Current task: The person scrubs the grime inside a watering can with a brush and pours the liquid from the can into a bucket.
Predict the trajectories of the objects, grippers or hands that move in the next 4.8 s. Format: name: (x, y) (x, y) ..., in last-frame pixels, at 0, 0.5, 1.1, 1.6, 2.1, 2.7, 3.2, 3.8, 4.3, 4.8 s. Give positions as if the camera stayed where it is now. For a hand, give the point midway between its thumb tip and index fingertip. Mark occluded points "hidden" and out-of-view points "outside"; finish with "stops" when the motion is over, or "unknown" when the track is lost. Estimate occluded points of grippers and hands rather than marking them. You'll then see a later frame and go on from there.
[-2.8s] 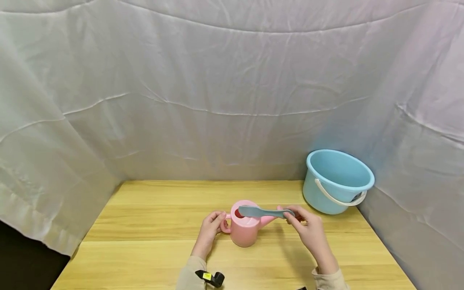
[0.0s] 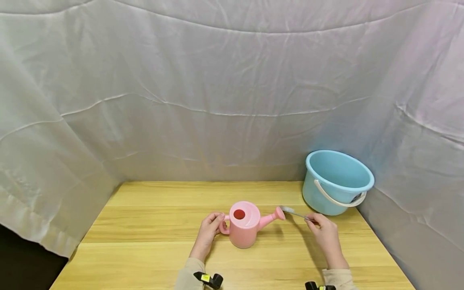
blue-gray scrub brush: (296, 213) (296, 219) (291, 226) (291, 228) stops
right hand: (308, 218) (306, 228) (300, 244) (301, 248) (301, 248) (308, 237) (316, 232) (331, 227) (348, 217) (359, 203)

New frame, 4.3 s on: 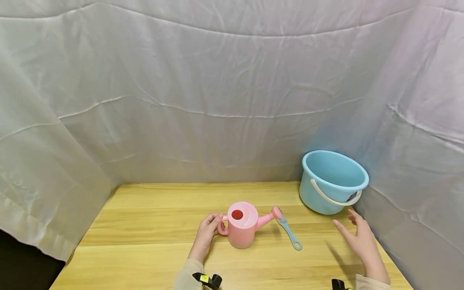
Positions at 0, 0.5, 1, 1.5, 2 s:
right hand: (344, 215) (355, 201) (360, 187) (362, 179) (358, 177)

